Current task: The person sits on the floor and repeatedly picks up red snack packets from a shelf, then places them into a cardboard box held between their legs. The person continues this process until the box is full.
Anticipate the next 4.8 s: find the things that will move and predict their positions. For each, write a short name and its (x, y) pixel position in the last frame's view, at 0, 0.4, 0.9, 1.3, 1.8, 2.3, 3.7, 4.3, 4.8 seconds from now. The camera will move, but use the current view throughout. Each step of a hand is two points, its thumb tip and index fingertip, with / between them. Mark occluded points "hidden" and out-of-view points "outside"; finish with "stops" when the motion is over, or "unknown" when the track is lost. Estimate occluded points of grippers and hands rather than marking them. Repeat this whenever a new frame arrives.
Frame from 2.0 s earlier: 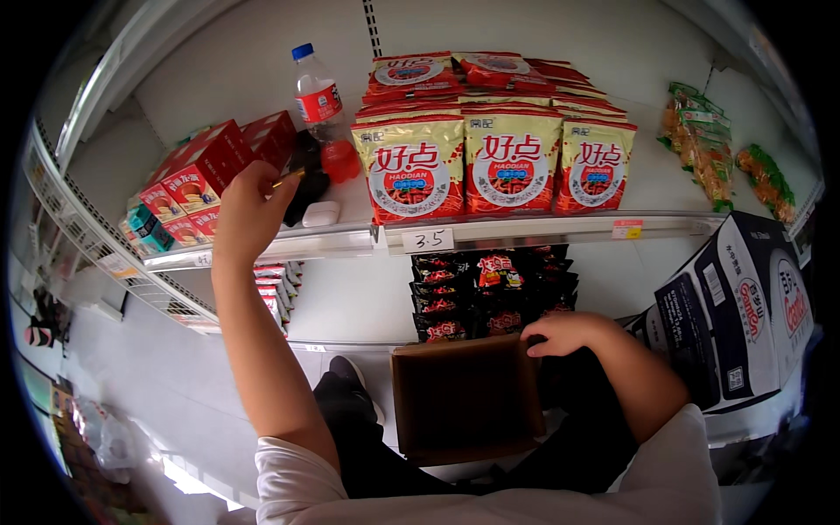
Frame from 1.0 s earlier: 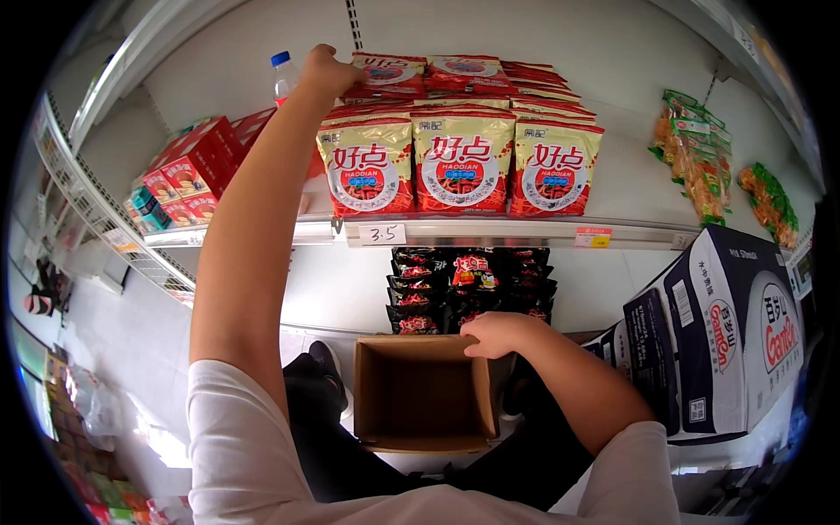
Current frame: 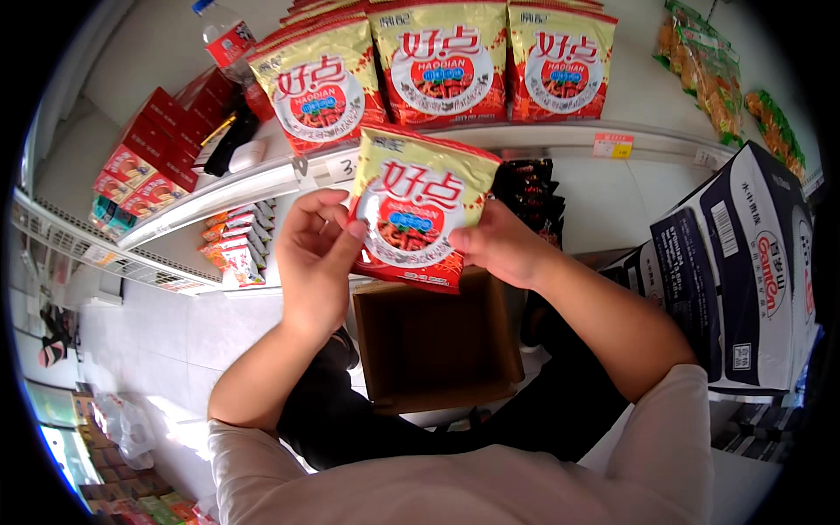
red and gold snack packet: (417, 210) (428, 251) (436, 230) (441, 223) (430, 219) (415, 236) (425, 341) (415, 360) (418, 359)
open brown cardboard box: (436, 341) (436, 341) (436, 341) (436, 341) (436, 341) (436, 341) (441, 339) (442, 344) (451, 357)
left hand: (360, 225)/(345, 191) (400, 264)/(408, 252) (402, 256)/(410, 233) (394, 247)/(405, 244) (349, 214)/(365, 220) (382, 231)/(396, 224) (389, 288)/(388, 279) (385, 291)/(388, 281) (406, 303)/(394, 300)
right hand: (451, 231)/(427, 199) (440, 247)/(428, 221) (451, 222)/(439, 198) (458, 209)/(448, 189) (460, 206)/(451, 197) (493, 188)/(470, 199) (446, 339)/(443, 329) (433, 361)/(431, 359) (434, 366)/(435, 361)

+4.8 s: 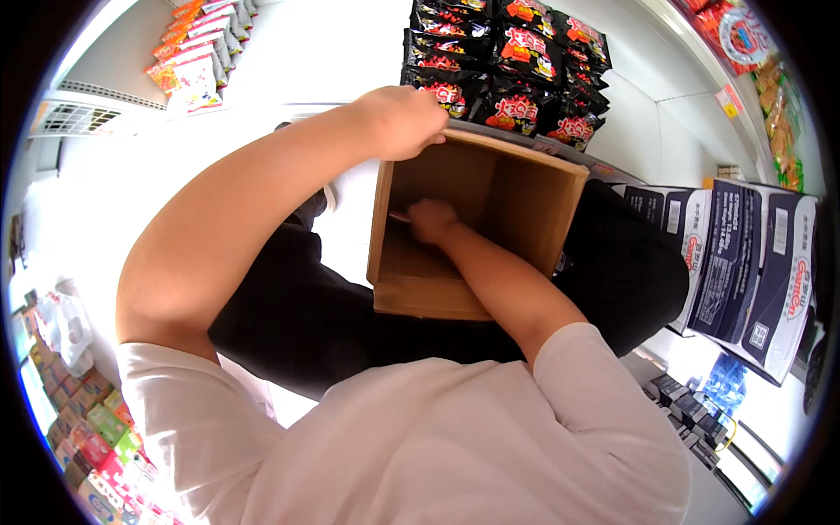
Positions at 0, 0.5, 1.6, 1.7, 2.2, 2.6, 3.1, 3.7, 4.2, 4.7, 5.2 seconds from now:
red and gold snack packet: (399, 218) (407, 217) (418, 250) (418, 250) hidden hidden hidden hidden hidden hidden hidden
red and gold snack packet: hidden hidden hidden hidden hidden hidden hidden hidden outside (564, 7) (514, 10)
open brown cardboard box: (472, 223) (466, 223) (466, 220) (467, 219) (469, 215) (472, 207) (471, 210) (473, 201) (472, 174) (504, 178) (504, 178)
left hand: (437, 140)/(416, 133) (414, 135)/(410, 124) (422, 141)/(417, 128) (424, 140)/(423, 126) (427, 137)/(421, 124) (433, 126)/(423, 113) (435, 128)/(424, 117) (438, 121)/(431, 104) (417, 93)/(419, 85) outside/(472, 6) outside
right hand: (417, 229)/(417, 224) (406, 201)/(412, 202) (491, 144)/(519, 147) unknown

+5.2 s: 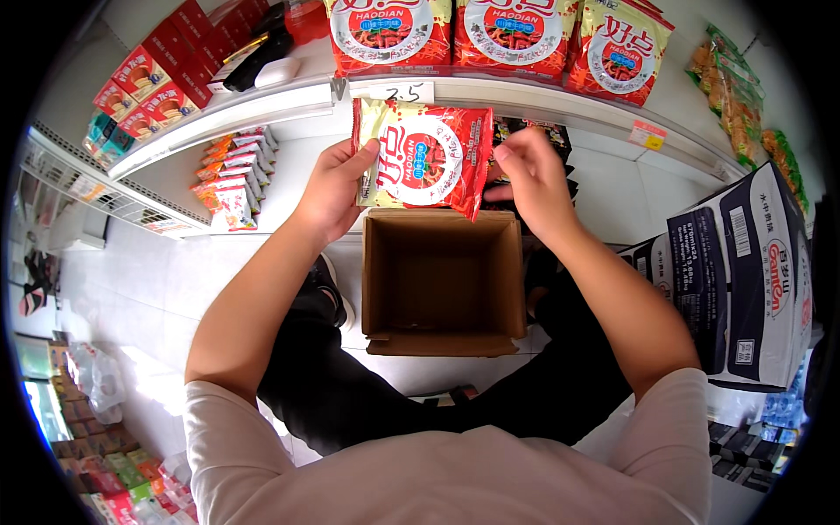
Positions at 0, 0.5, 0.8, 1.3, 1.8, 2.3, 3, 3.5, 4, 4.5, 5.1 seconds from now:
red and gold snack packet: (420, 157) (413, 191) (409, 197) (412, 191) (398, 195) (407, 223) (441, 248) (422, 282) (414, 307) (408, 324) (412, 328)
open brown cardboard box: (442, 281) (442, 281) (442, 281) (442, 281) (442, 281) (442, 281) (442, 281) (439, 306) (439, 329) stops
left hand: (373, 141)/(393, 146) (369, 139)/(386, 164) (367, 137)/(380, 167) (372, 146)/(383, 170) (359, 138)/(374, 164) (400, 185)/(403, 208) (423, 198)/(410, 211) (406, 241)/(410, 223) (415, 273)/(417, 264) (408, 271)/(405, 264) (413, 274)/(408, 265)
right hand: (492, 154)/(496, 163) (444, 227)/(441, 246) (434, 239)/(431, 255) (460, 187)/(451, 208) (458, 183)/(446, 205) (448, 220)/(456, 218) (466, 238)/(471, 239) (456, 271)/(453, 270) (421, 305)/(422, 305) (419, 305)/(421, 300) (416, 313)/(416, 306)

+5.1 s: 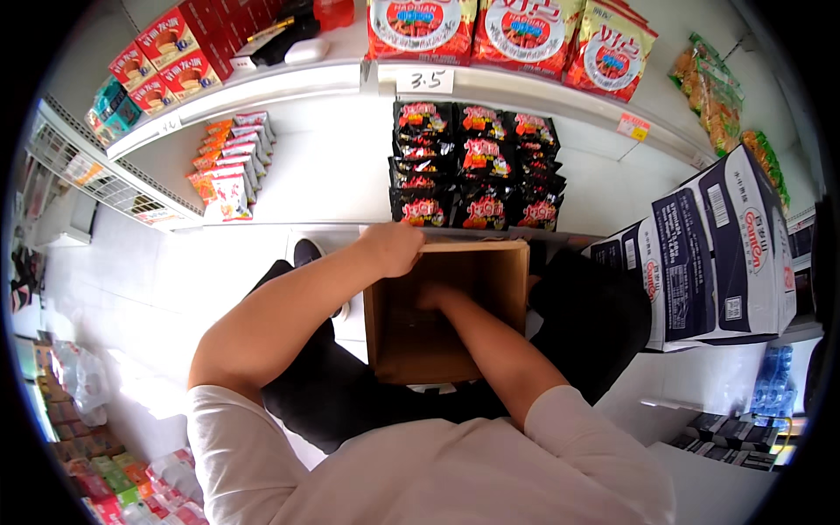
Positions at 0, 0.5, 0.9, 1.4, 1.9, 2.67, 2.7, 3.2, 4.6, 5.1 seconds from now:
red and gold snack packet: (420, 24) (420, 24) (420, 11) outside (475, 185) (490, 223) (490, 224) (475, 208) (461, 213) (437, 284)
left hand: (416, 257)/(410, 249) (417, 264)/(417, 246) (413, 266)/(412, 253) (437, 258)/(436, 246) (424, 198)/(446, 202) (441, 225)/(446, 230) (441, 224)/(445, 230) (434, 232)/(445, 217) (419, 195)/(446, 219) (454, 230)/(448, 241)
right hand: (410, 305)/(410, 298) (416, 119)/(427, 115) outside outside (498, 152)/(502, 159) (490, 173)/(495, 189) (490, 173)/(495, 188) (498, 154)/(487, 167) (507, 201)/(505, 198) (471, 274)/(475, 269)

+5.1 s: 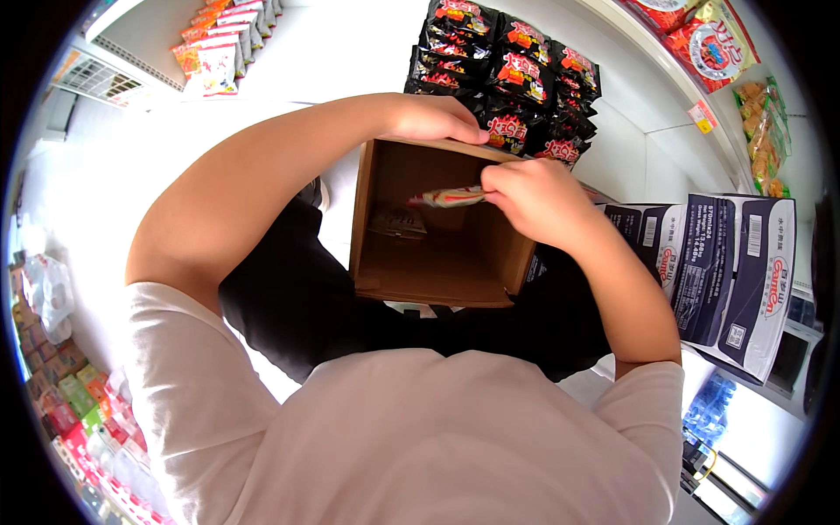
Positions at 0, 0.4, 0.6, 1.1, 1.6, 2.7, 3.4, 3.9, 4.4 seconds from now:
red and gold snack packet: (453, 197) (404, 191) (397, 214) (395, 211) (395, 212) stops
red and gold snack packet: (660, 8) (660, 8) (660, 8) hidden hidden outside outside (509, 144) (492, 171)
left hand: (485, 139)/(470, 149) (451, 162)/(461, 145) (448, 156)/(459, 144) (440, 156)/(459, 147) (435, 156)/(459, 147) (458, 172)/(464, 147) (456, 177)/(476, 149) (472, 116)/(480, 125) (472, 156)/(475, 154)
right hand: (493, 195)/(500, 191) (427, 201)/(424, 194) (412, 212)/(411, 209) (401, 209)/(403, 203) (404, 212)/(404, 203) unknown

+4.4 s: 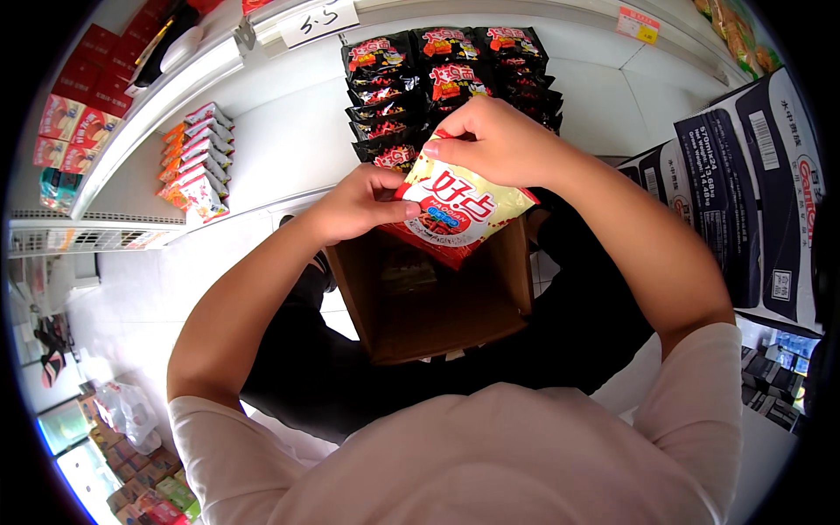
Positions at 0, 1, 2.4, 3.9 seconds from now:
red and gold snack packet: (455, 206) (460, 166) (433, 121) (410, 267)
left hand: (418, 208)/(427, 201) (407, 211)/(422, 192) (398, 180)/(410, 186) (424, 207)/(429, 192)
right hand: (435, 149)/(443, 157) (466, 90)/(465, 111) (476, 93)/(491, 108) (419, 261)/(413, 254)

